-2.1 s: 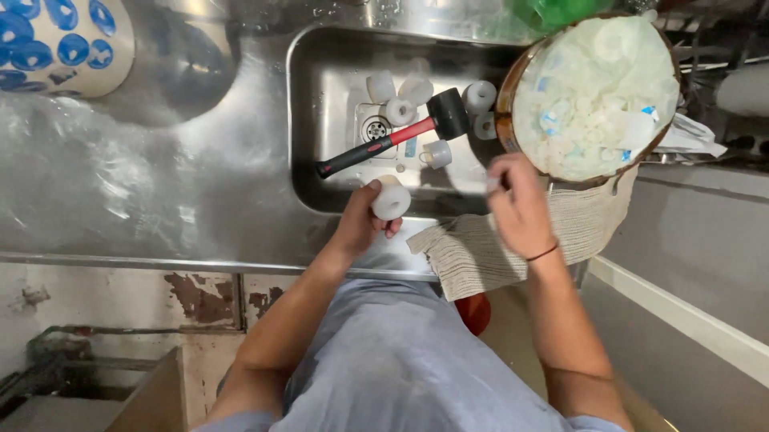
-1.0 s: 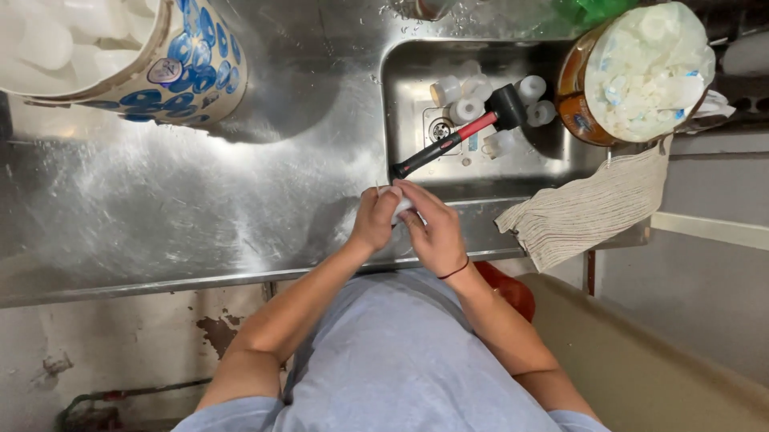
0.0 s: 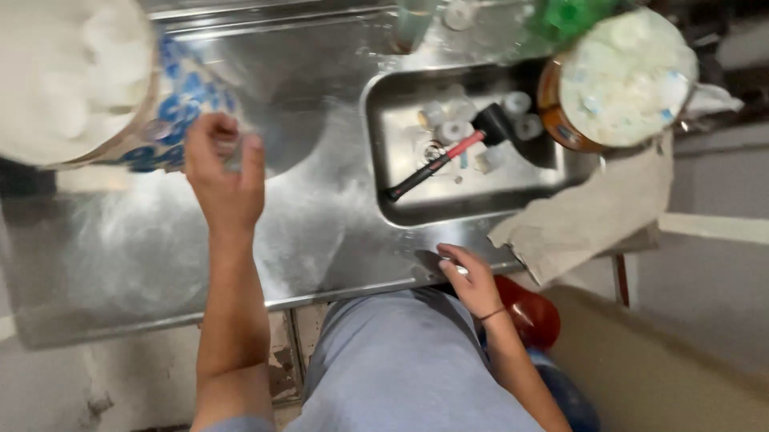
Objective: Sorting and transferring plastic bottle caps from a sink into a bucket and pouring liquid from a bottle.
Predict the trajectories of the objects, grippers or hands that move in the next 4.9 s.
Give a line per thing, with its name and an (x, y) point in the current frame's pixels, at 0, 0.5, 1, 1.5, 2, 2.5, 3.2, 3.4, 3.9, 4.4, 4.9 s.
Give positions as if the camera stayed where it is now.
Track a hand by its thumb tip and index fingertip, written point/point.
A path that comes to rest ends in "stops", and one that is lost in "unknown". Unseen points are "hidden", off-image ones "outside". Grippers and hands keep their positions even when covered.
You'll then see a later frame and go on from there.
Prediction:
white plastic bottle cap: (489, 160) (489, 160) (507, 173) (503, 214) (497, 211) (480, 209) (454, 215) (430, 228) (397, 245) (400, 244) (397, 269)
left hand: (262, 141)/(225, 121) (500, 171)/(488, 174) (497, 173)/(507, 171) (498, 199)/(505, 217) (494, 197)/(502, 213) (468, 194)/(494, 210) (449, 201)/(454, 219) (421, 213)/(433, 232) (397, 237)/(395, 237) (403, 254)/(399, 245) (389, 277)/(404, 245)
right hand: (442, 262)/(440, 243) (540, 256)/(538, 241) (612, 168)/(607, 156) (604, 95)/(603, 88) (587, 89)/(581, 82) (602, 95)/(608, 85) (455, 226)/(475, 195) (428, 234)/(427, 208) (391, 245)/(393, 226) (410, 259)/(409, 250) (405, 273)/(409, 285)

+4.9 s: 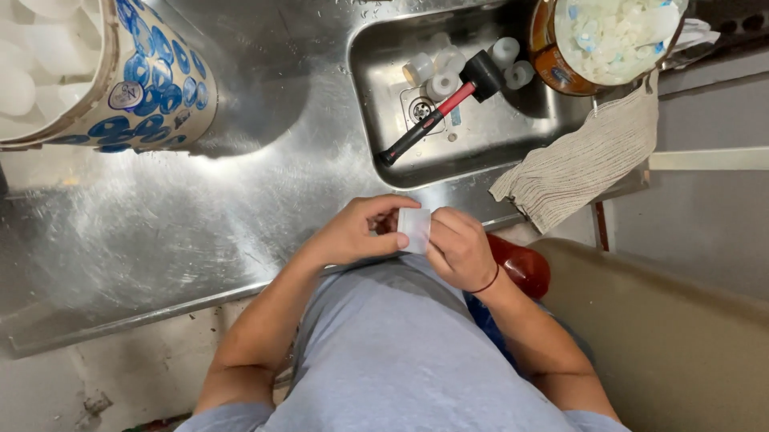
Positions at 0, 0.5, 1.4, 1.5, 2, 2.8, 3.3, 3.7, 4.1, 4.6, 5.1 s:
white plastic bottle cap: (413, 229) (416, 233) (390, 214) (390, 210) (405, 120) hidden hidden (454, 159) (477, 162) (433, 204) (348, 226)
left hand: (409, 237)/(420, 203) (411, 244)/(422, 212) (386, 239)/(370, 201) (388, 233)/(373, 189) (407, 137)/(389, 100) (458, 134)/(452, 115) (440, 101)/(440, 97) (450, 159)/(454, 161) (461, 150)/(486, 166) (418, 192)/(425, 219) (346, 225)/(335, 210)
right hand: (422, 232)/(426, 244) (423, 240)/(430, 245) (488, 216)/(453, 205) (487, 211)/(450, 209) (448, 248)/(444, 250) (585, 177)/(580, 170) (641, 90)/(637, 77) (626, 46)/(612, 36) (529, 159)/(528, 152) (436, 215)/(424, 179) (363, 242)/(359, 206)

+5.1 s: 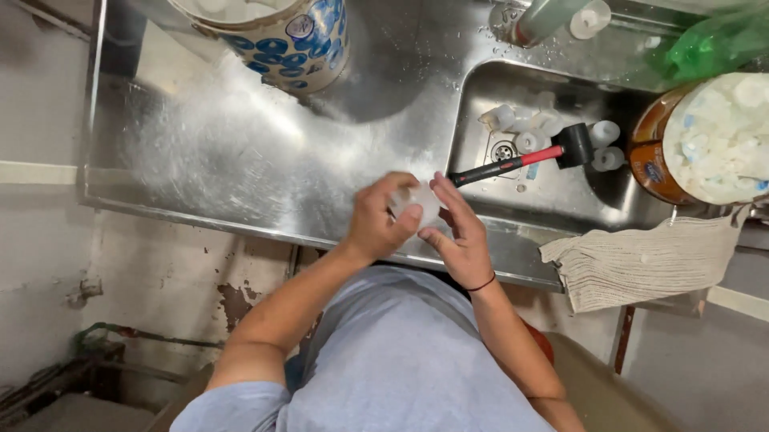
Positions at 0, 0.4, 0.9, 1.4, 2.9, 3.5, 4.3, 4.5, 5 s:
white plastic bottle cap: (529, 142) (529, 142) (529, 142) (529, 142) (495, 222) (435, 229) hidden hidden hidden
left hand: (417, 201)/(411, 187) outside (549, 211)/(551, 193) (565, 243)/(561, 226) (497, 198)/(508, 219) (431, 199)/(434, 216) (357, 20)/outside (514, 139)/(518, 122) (596, 136)/(606, 107)
right hand: (422, 226)/(432, 193) (470, 263)/(466, 252) (561, 258)/(558, 246) (734, 163)/(735, 152) (510, 224)/(521, 201) (421, 222)/(427, 202) (482, 265)/(481, 253) (509, 266)/(506, 252) (632, 296)/(633, 281)

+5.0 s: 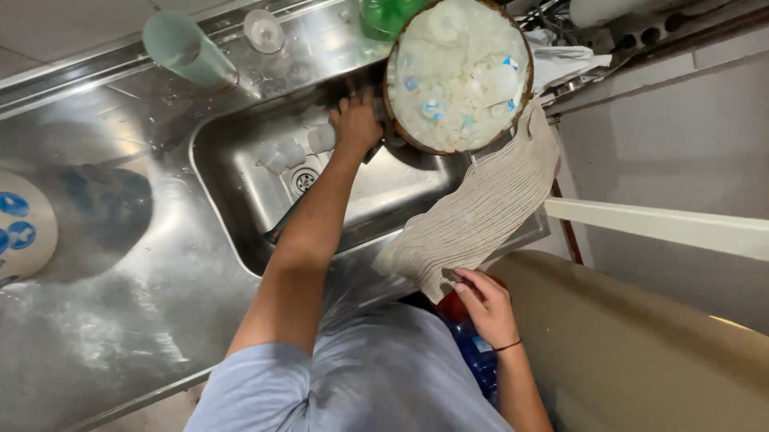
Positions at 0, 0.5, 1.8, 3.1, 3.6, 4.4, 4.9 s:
white plastic bottle cap: (362, 138) (337, 164) (180, 349) hidden hidden hidden hidden
white plastic bottle cap: (322, 137) (322, 137) (322, 137) (322, 137) (322, 137) (329, 228) (298, 255)
left hand: (377, 125)/(368, 93) (347, 175)/(325, 147) (169, 322)/(212, 316) unknown
right hand: (457, 285)/(453, 269) (481, 110)/(474, 99) (182, 376)/(181, 370) (280, 350)/(277, 337) (370, 316)/(362, 304) (466, 96)/(462, 89) (398, 187)/(392, 177)

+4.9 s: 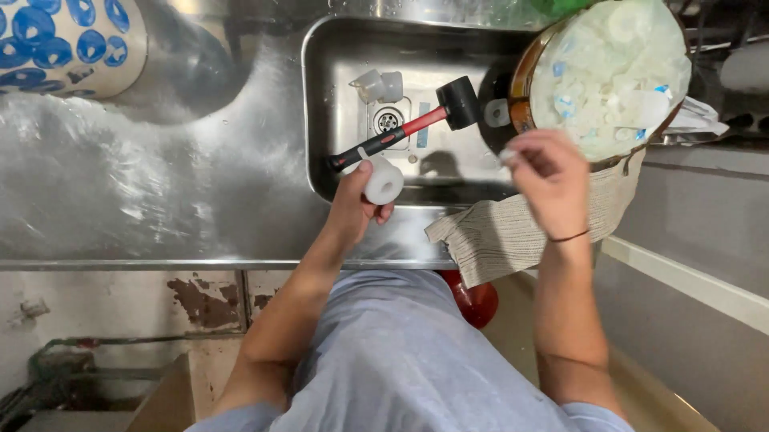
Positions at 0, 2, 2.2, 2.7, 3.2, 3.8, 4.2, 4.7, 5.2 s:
white plastic bottle cap: (371, 86) (371, 86) (371, 86) (386, 98) (405, 113) (381, 201) (347, 202) (293, 205) (222, 238)
left hand: (368, 162)/(391, 188) outside outside (385, 107)/(384, 70) (412, 129)/(395, 99) (373, 203)/(382, 182) (322, 193)/(356, 176) (288, 174)/(315, 173) (223, 214)/(260, 178)
right hand: (511, 156)/(512, 143) (341, 263)/(344, 245) (356, 270)/(357, 254) (453, 260)/(450, 245) (603, 121)/(599, 106) (613, 100)/(601, 85) (596, 109)/(597, 89) (287, 230)/(318, 214) (216, 242)/(217, 215)

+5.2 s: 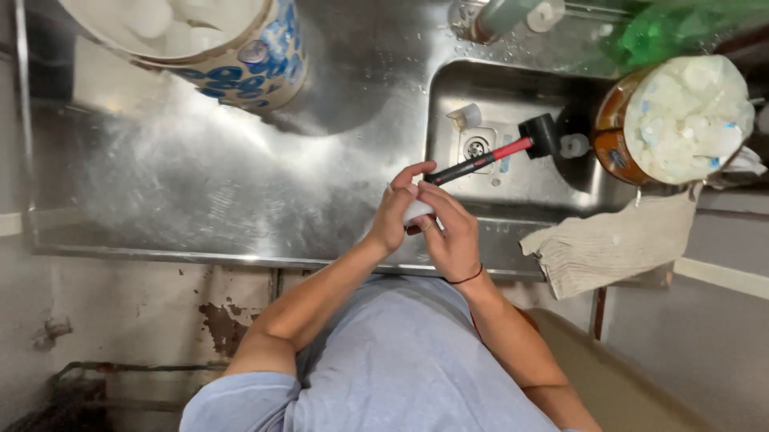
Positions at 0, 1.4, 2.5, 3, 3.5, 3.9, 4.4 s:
white plastic bottle cap: (573, 145) (573, 145) (520, 200) (491, 195) (437, 206) (378, 208) hidden
left hand: (417, 192)/(438, 167) (562, 166)/(560, 155) (513, 196)/(511, 214) (481, 183)/(486, 205) (428, 199)/(427, 223) (379, 202)/(378, 209) outside
right hand: (414, 214)/(415, 191) (600, 266)/(597, 253) (684, 157)/(689, 148) (513, 213)/(515, 198) (431, 227)/(444, 185) (374, 224)/(374, 191) (446, 268)/(448, 242)

